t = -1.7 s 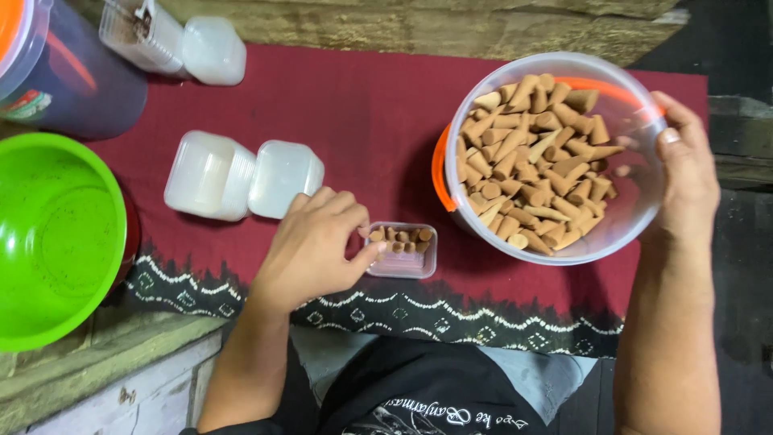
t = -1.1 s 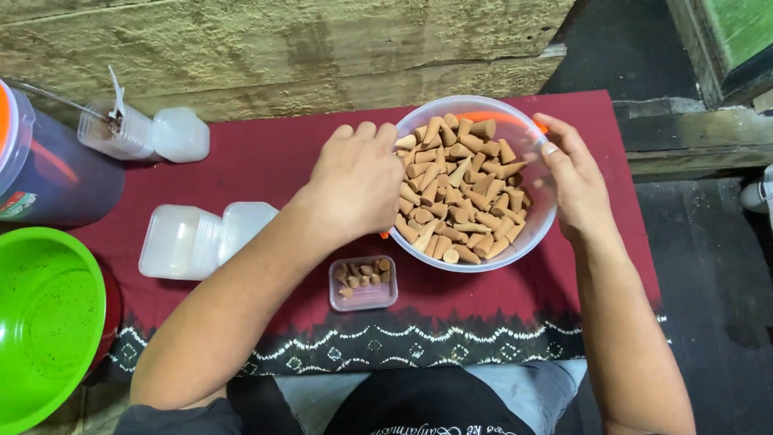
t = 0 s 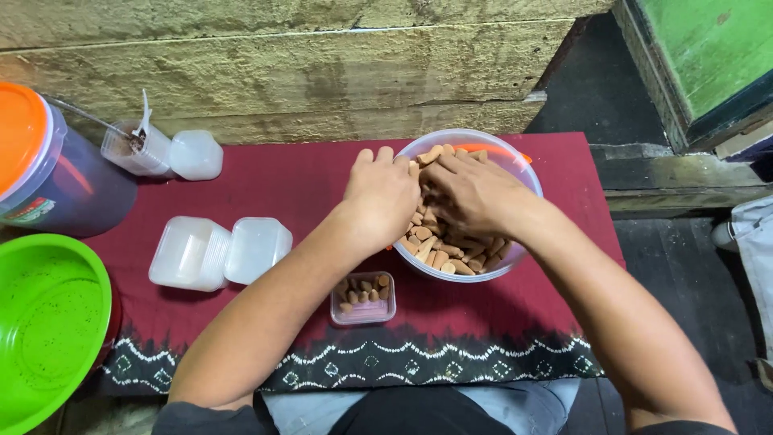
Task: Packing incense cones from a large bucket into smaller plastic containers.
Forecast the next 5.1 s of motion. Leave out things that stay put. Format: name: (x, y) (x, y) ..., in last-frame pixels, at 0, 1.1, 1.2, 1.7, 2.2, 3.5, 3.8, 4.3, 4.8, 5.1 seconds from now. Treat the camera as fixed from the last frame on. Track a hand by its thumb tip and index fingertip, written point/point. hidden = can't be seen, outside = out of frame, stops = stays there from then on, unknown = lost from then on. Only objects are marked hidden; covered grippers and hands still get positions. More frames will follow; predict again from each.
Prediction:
brown incense cone: hidden hidden hidden hidden (448, 156) (441, 146) (432, 139) (419, 130) (419, 132) (422, 181)
left hand: (406, 201)/(401, 184) (427, 175)/(427, 162) (433, 171)/(429, 167) (438, 166)/(432, 163) (442, 152)/(440, 148) (437, 144)/(437, 141) (427, 136)/(430, 134) (411, 130)/(415, 123) (413, 133)/(415, 124) (413, 182)/(412, 165)
right hand: (439, 212)/(434, 183) (464, 202)/(461, 184) (467, 199)/(463, 185) (474, 175)/(474, 175) (461, 189)/(459, 168) (466, 183)/(463, 164) (456, 198)/(440, 179) (435, 181)/(428, 166) (429, 179)/(434, 167) (439, 206)/(431, 155)

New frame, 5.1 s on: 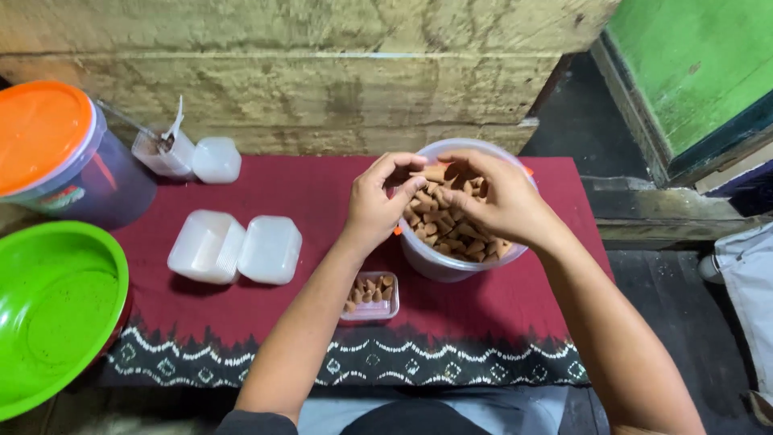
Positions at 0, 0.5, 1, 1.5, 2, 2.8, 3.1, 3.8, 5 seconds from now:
brown incense cone: (431, 174) (364, 260) (364, 288) (365, 293) (367, 294) hidden hidden hidden hidden
left hand: (422, 176)/(422, 161) (358, 257)/(360, 251) (359, 303)/(358, 302) (355, 302)/(358, 303) (356, 305)/(358, 306) (393, 211)/(397, 212) (459, 251)/(477, 212) (454, 239)/(471, 217) (468, 226)/(477, 214)
right hand: (446, 196)/(440, 152) (373, 274)/(366, 255) (383, 292)/(377, 284) (383, 291)/(378, 276) (382, 292)/(378, 278) (519, 226)/(502, 224) (490, 167)/(496, 138) (486, 171)/(492, 141) (496, 158)/(495, 144)

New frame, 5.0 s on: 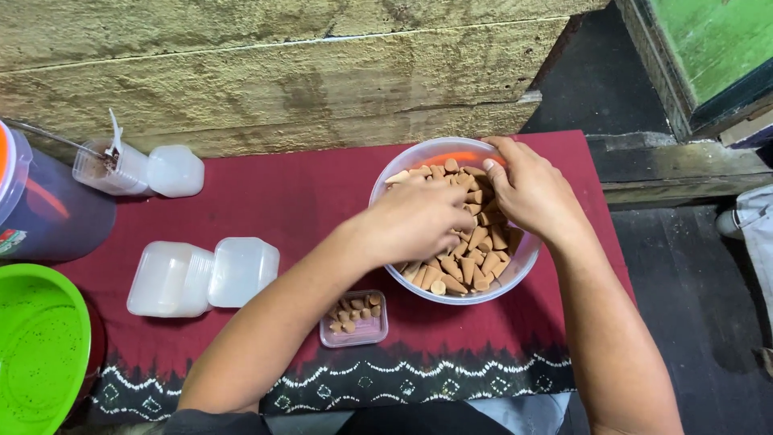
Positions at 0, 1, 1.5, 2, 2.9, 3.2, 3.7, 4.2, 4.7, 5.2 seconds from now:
left hand: (457, 245)/(467, 231) (406, 196)/(409, 187) (408, 202)/(407, 190) (393, 205)/(390, 197) (427, 249)/(429, 239) (461, 239)/(483, 205) (451, 190)/(457, 179) (459, 214)/(457, 202) (442, 228)/(457, 222) (450, 232)/(467, 210)
right hand: (487, 163)/(486, 142) (486, 235)/(467, 187) (467, 183)/(468, 170) (450, 219)/(444, 191) (503, 210)/(497, 189) (515, 170)/(495, 164) (516, 169)/(495, 165) (514, 167)/(493, 162) (511, 170)/(493, 163) (506, 173)/(494, 165)

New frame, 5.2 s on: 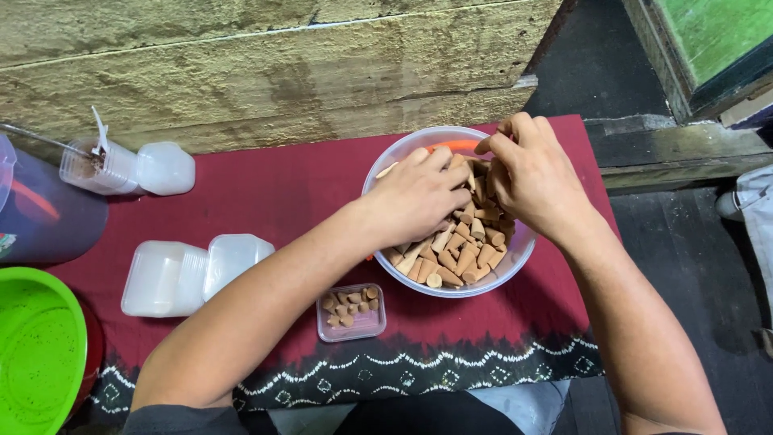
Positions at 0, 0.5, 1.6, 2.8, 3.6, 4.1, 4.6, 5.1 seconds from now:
brown incense cone: hidden hidden hidden hidden (407, 201) (331, 298) (352, 314) (326, 325)
left hand: (444, 223)/(460, 199) (439, 211)/(440, 190) (463, 269)/(463, 258) (444, 201)/(458, 182) (414, 213)/(414, 202) (317, 304)/(320, 303) (345, 327)/(343, 320) (315, 318)/(313, 309)
right hand: (498, 160)/(487, 152) (497, 160)/(487, 151) (496, 160)/(487, 154) (495, 164)/(490, 155) (495, 166)/(487, 152) (468, 273)/(454, 267) (354, 332)/(349, 311) (353, 329)/(352, 322)

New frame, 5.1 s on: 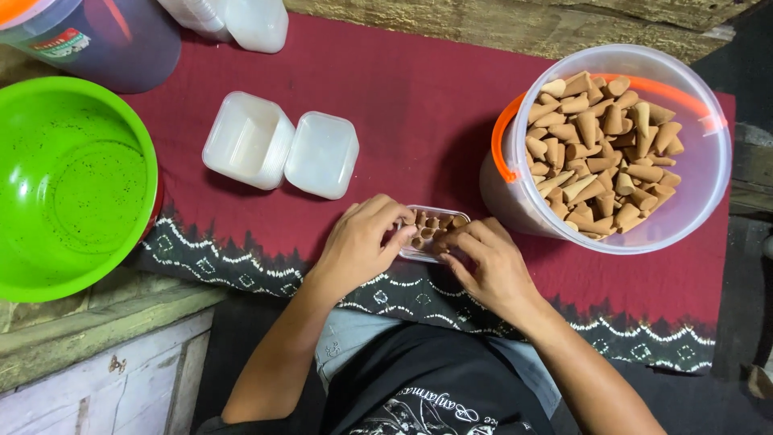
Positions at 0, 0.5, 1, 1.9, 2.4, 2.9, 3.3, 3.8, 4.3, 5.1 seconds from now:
clear bucket of incense cones with orange handle: (614, 150) (614, 150) (614, 150) (614, 150) (606, 153) (601, 153) (599, 153) stops
left hand: (412, 231)/(411, 222) (403, 233)/(406, 209) (406, 229)/(409, 208) (424, 213)/(443, 212) (584, 178)/(615, 142) (602, 161)/(587, 160) (590, 145)/(596, 149) (613, 157)/(603, 167) (581, 169)/(571, 150) (578, 208)/(584, 201)
right hand: (443, 254)/(445, 246) (437, 251)/(440, 249) (435, 246)/(434, 245) (562, 280)/(558, 273) (693, 105)/(707, 58) (693, 117)/(696, 76) (684, 120)/(689, 77) stops

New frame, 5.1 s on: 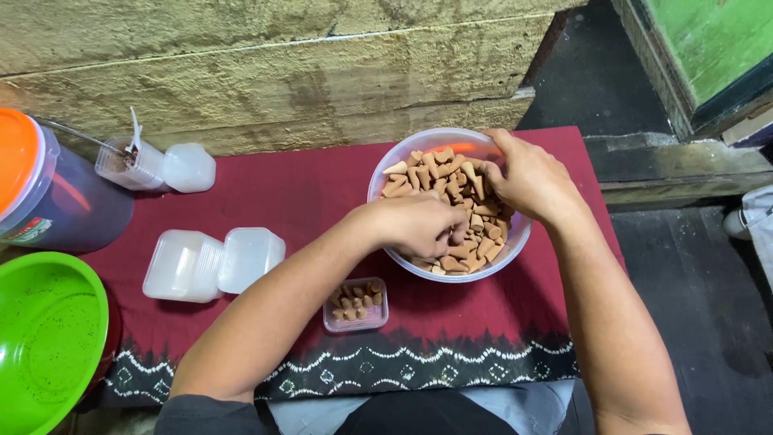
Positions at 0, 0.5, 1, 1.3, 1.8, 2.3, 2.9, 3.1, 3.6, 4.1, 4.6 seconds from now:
brown incense cone: hidden hidden hidden (468, 223) (438, 200) (346, 279) (369, 312) (348, 312) stops
left hand: (445, 249)/(453, 242) (442, 246)/(455, 240) (461, 270)/(461, 256) (466, 235)/(470, 222) (440, 211)/(446, 191) (329, 287)/(339, 276) (356, 316)/(358, 308) (330, 305)/(334, 299) (314, 303)/(315, 294) stops
right hand: (489, 166)/(485, 137) (488, 165)/(485, 137) (488, 167)/(486, 137) (488, 167)/(483, 138) (488, 167)/(486, 136) (469, 283)/(443, 268) (364, 320)/(362, 304) (364, 317)/(365, 305) (365, 315)/(371, 316) (365, 318)/(370, 312) (368, 319)/(367, 308)

